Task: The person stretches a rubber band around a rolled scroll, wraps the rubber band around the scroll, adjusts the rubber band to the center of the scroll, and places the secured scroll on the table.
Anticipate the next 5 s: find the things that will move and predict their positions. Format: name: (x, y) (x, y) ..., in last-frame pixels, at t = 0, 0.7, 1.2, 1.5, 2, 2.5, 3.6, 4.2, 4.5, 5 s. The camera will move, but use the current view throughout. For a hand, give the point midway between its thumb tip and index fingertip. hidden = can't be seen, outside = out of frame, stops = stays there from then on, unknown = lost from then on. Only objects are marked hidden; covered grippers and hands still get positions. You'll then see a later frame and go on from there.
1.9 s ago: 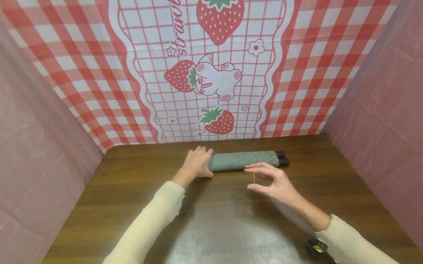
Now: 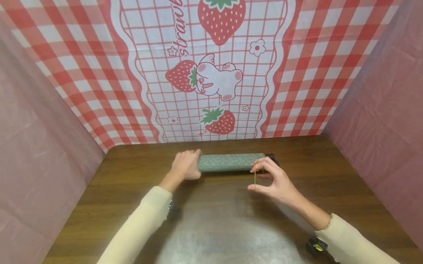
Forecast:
green patterned rolled scroll: (228, 163) (221, 162) (215, 162) (211, 162) (207, 164) (204, 164) (199, 166) stops
yellow rubber band: (255, 177) (257, 177) (258, 177) (260, 176) (260, 175) (264, 174) (266, 169) stops
left hand: (202, 163) (196, 163) (192, 164) (187, 165) (183, 167) (179, 168) (172, 169) stops
right hand: (254, 180) (255, 180) (256, 179) (257, 178) (258, 178) (260, 175) (262, 171) stops

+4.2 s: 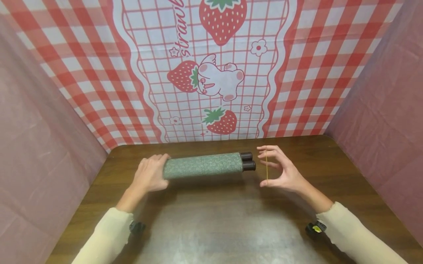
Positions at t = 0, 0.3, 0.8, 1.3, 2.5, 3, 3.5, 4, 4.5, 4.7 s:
green patterned rolled scroll: (199, 166) (199, 166) (201, 166) (206, 168) (213, 171) (213, 174) (214, 179) stops
yellow rubber band: (267, 168) (267, 168) (266, 167) (265, 168) (262, 168) (261, 168) stops
left hand: (172, 168) (171, 168) (172, 169) (177, 169) (183, 171) (184, 172) (185, 175) stops
right hand: (263, 170) (262, 171) (262, 170) (261, 170) (258, 171) (256, 172) (256, 173) (254, 173) (252, 173) (255, 172)

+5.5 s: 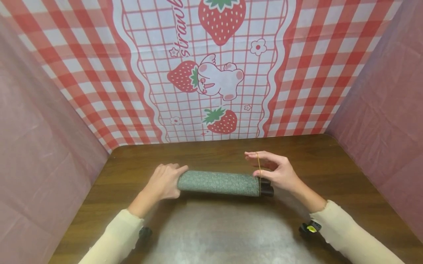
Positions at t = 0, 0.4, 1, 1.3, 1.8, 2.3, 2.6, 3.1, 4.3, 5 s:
green patterned rolled scroll: (215, 183) (216, 184) (214, 183) (213, 181) (211, 178) (209, 173) (206, 172) (204, 168) (203, 157) (204, 152)
yellow rubber band: (259, 173) (260, 174) (259, 180) (261, 176) (260, 170) (259, 174) (259, 174) (258, 174) (255, 167) (255, 165)
left hand: (186, 179) (187, 179) (186, 178) (185, 178) (184, 176) (182, 174) (181, 174) (179, 172) (179, 167) (181, 166)
right hand: (254, 166) (255, 160) (256, 165) (254, 164) (254, 170) (254, 178) (254, 180) (254, 183) (255, 186) (252, 181)

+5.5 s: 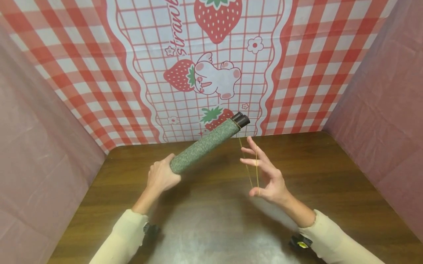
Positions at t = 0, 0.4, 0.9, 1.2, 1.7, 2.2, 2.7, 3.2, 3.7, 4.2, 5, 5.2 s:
green patterned rolled scroll: (202, 148) (201, 146) (202, 145) (202, 144) (202, 143) (203, 145) (202, 147) (201, 153) (202, 157) (203, 161) (202, 167) (202, 169)
yellow rubber band: (247, 165) (246, 161) (247, 157) (247, 157) (248, 145) (250, 145) (251, 143) (252, 148) (251, 153) (252, 158) (261, 166) (260, 169)
left hand: (181, 166) (182, 167) (182, 167) (182, 166) (181, 164) (179, 163) (178, 164) (175, 166) (174, 167) (174, 167) (171, 164) (170, 163)
right hand: (249, 176) (254, 169) (259, 163) (264, 159) (271, 150) (271, 150) (270, 150) (271, 148) (270, 148) (269, 149) (263, 157) (260, 159)

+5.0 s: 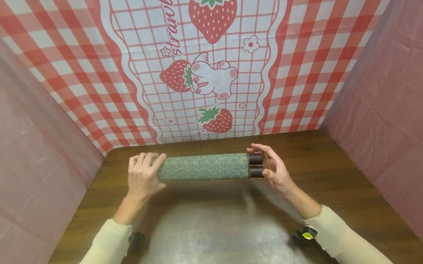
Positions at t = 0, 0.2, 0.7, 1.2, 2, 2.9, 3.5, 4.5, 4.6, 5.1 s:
green patterned rolled scroll: (200, 167) (199, 169) (199, 171) stops
yellow rubber band: (258, 165) (258, 169) (257, 170) (257, 169) (255, 173) (252, 173) (251, 171) (249, 171) (249, 170) (247, 166)
left hand: (168, 165) (167, 164) (168, 167) (170, 169) (172, 172) (173, 174) stops
right hand: (260, 156) (257, 159) (252, 164) (251, 165) (250, 174) (249, 176) (252, 170) (251, 160) stops

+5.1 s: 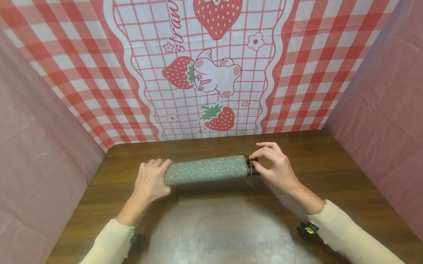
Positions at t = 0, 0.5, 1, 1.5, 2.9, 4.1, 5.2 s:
green patterned rolled scroll: (202, 171) (201, 170) (206, 171) (214, 172) (208, 165) stops
yellow rubber band: (250, 166) (247, 164) (253, 166) (259, 169) (256, 157) (250, 158) (250, 157)
right hand: (256, 160) (257, 160) (256, 162) (261, 167) (261, 162) (258, 172) (253, 170)

